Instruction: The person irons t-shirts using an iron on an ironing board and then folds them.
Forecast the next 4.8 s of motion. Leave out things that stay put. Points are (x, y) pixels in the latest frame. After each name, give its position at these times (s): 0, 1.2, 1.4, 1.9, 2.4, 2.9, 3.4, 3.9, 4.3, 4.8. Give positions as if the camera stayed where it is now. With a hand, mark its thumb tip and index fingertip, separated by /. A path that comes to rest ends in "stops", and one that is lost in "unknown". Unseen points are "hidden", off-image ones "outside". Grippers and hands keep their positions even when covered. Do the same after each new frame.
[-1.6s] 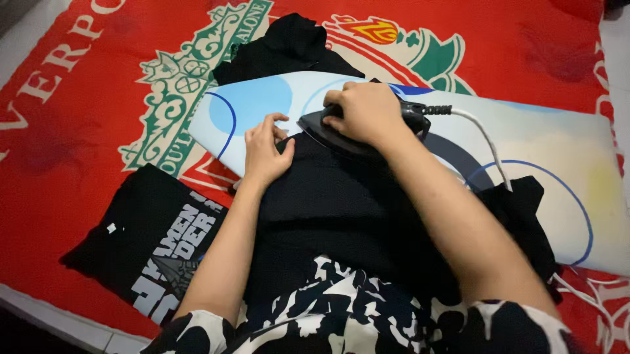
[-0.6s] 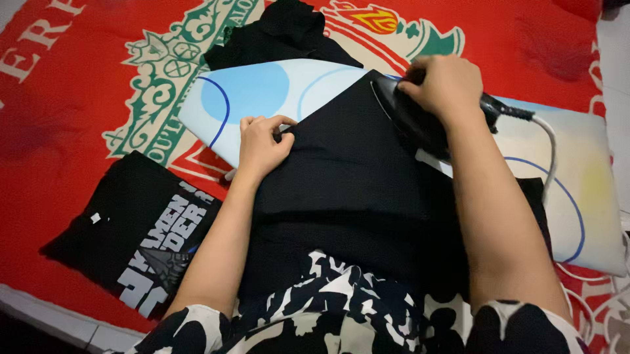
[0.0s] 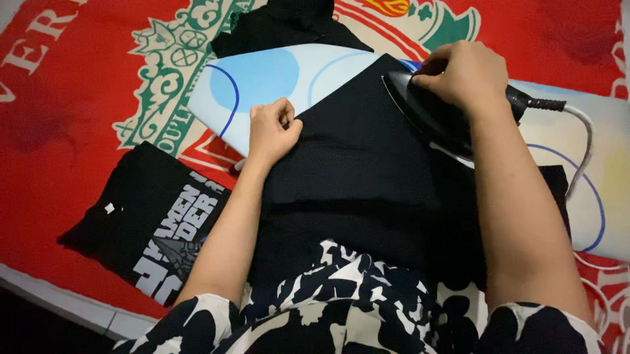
black electric iron: (445, 113) (372, 115) (376, 118) (454, 105) (606, 130) outside outside stops
black t-shirt with small blue print: (359, 177) (354, 186) (350, 188) (359, 180) (373, 184) (371, 181) (374, 186) (389, 190) (392, 183) (394, 145)
left hand: (294, 121)/(286, 123) (283, 112)/(276, 117) (285, 115)/(279, 121) (288, 115)/(284, 115) (295, 110)/(287, 113) (307, 114)/(285, 114) (319, 104)/(313, 93) (332, 93)/(324, 97) (312, 59)/(312, 62) outside
right hand: (416, 84)/(427, 70) (329, 105)/(336, 86) (336, 110)/(342, 90) (429, 73)/(446, 63) (595, 98)/(619, 105) outside outside (487, 191)/(495, 182) (529, 217)/(546, 195) (601, 96)/(607, 73)

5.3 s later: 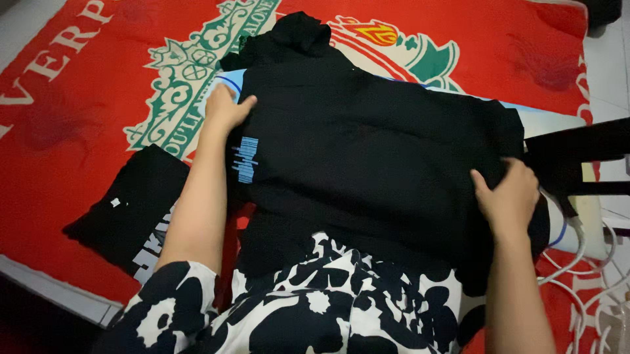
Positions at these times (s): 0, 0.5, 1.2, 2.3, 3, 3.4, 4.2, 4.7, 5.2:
black electric iron: (583, 157) (583, 157) (615, 124) (414, 111) (349, 106) (314, 108) (256, 118) (285, 122) (410, 143)
black t-shirt with small blue print: (369, 162) (364, 165) (374, 166) (357, 174) (354, 182) (347, 183) (342, 183) (348, 181) (348, 181)
left hand: (251, 96)/(227, 88) (232, 96)/(224, 89) (324, 103)/(315, 79) (258, 75)/(238, 76) (237, 73)/(228, 58) (217, 102)/(202, 80) (177, 113)/(174, 103) (200, 124)/(181, 104) (279, 110)/(278, 90)
right hand: (474, 173)/(507, 163) (494, 191)/(502, 202) (614, 150)/(611, 154) (390, 107)/(409, 95) (329, 113)/(338, 88) (295, 108)/(306, 89) (230, 119)/(238, 98) (258, 114)/(269, 95) (389, 136)/(404, 120)

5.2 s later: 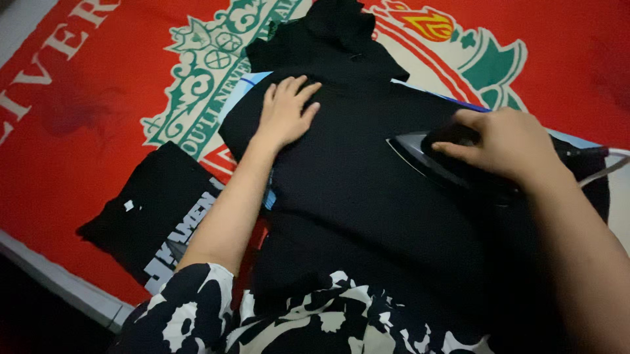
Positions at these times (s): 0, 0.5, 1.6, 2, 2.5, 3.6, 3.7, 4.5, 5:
black electric iron: (468, 162) (466, 135) (454, 109) (454, 109) (454, 109) (454, 109) (454, 109) (509, 139) (621, 208)
black t-shirt with small blue print: (384, 192) (384, 192) (391, 181) (396, 168) (397, 169) (415, 169) stops
left hand: (317, 107)/(318, 84) (313, 96)/(310, 72) (417, 117)/(421, 92) (544, 187)/(563, 172) (527, 203)/(554, 181) (497, 230)/(522, 194) (473, 209)/(484, 191) (405, 137)/(406, 131) (447, 110)/(449, 83)
right hand: (440, 149)/(458, 131) (436, 117)/(458, 91) (581, 214)/(596, 228) outside (609, 162)/(616, 147) (628, 208)/outside (621, 159)/outside (495, 113)/(505, 98) outside

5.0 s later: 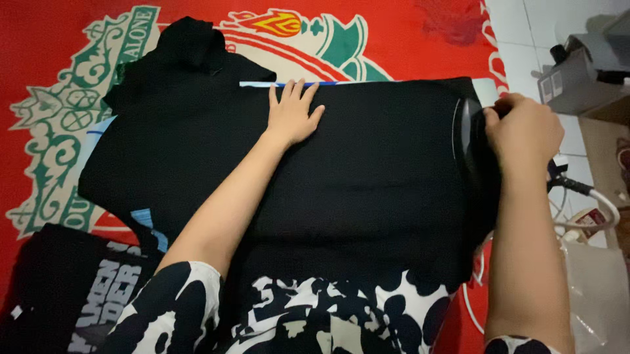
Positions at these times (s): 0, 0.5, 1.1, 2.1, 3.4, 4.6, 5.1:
black electric iron: (487, 148) (479, 125) (483, 118) (454, 108) (462, 151) (322, 133) (283, 132)
left hand: (321, 109)/(314, 83) (314, 108)/(305, 81) (319, 109)/(309, 91) (311, 99)/(294, 77) (319, 113)/(324, 93) (154, 181)/(107, 175) (148, 183)/(148, 191)
right hand: (487, 111)/(499, 105) (479, 91)/(491, 86) (481, 81)/(496, 77) (421, 88)/(446, 68) (431, 146)/(454, 130) (287, 129)/(307, 101) (240, 129)/(254, 99)

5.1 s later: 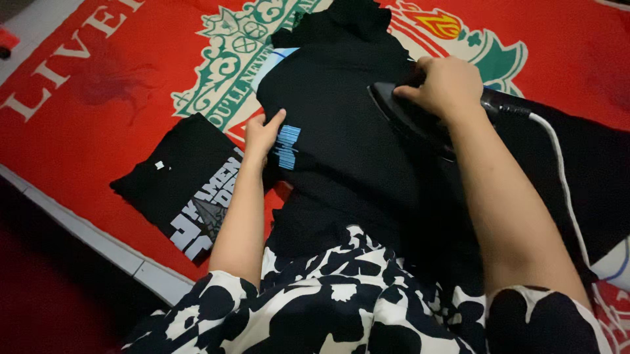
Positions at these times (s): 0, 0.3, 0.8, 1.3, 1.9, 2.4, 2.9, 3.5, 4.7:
black electric iron: (428, 113) (377, 111) (367, 97) (434, 123) (548, 172) (563, 199) outside outside outside
black t-shirt with small blue print: (399, 162) (398, 161) (396, 165) (400, 163) (400, 163) (400, 163) (400, 163) (400, 163) (412, 177)
left hand: (282, 112)/(275, 120) (276, 110)/(266, 111) (259, 108)/(256, 105) (266, 109)/(255, 101) (351, 117)/(332, 92) (407, 138)/(400, 108) (466, 143)/(470, 111) (446, 114)/(443, 79) (426, 88)/(411, 83)
right hand: (394, 94)/(419, 71) (356, 115)/(376, 92) (346, 94)/(366, 76) (405, 118)/(430, 95) (494, 153)/(522, 138) (486, 171)/(518, 162) (629, 150)/outside outside outside

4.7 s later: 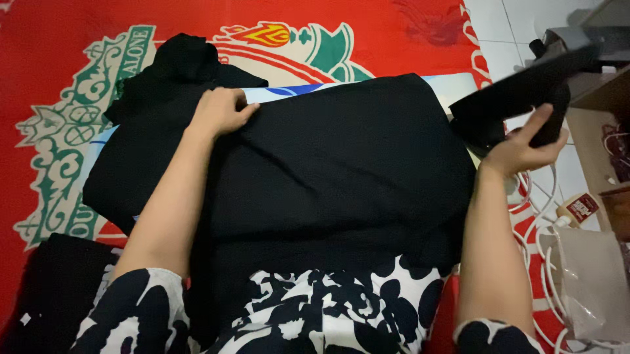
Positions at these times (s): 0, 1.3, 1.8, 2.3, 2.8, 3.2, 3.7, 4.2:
black electric iron: (517, 98) (454, 143) stops
black t-shirt with small blue print: (305, 182) (298, 187) (300, 180) (301, 173) (298, 149) (295, 183) (309, 191) (309, 188)
left hand: (255, 108)/(242, 108) (216, 137)/(211, 118) (141, 142)/(143, 122) (125, 131)/(123, 112) (75, 65)/(75, 47) (91, 190)/(104, 162) (70, 186)/(90, 191) (109, 122)/(98, 120)
right hand: (546, 105)/(541, 114) (306, 130)/(303, 105) (358, 87)/(369, 67) (401, 71)/(401, 59) (429, 31)/(427, 25) (411, 140)/(409, 136) (419, 169)/(429, 162) (236, 185)/(227, 151)

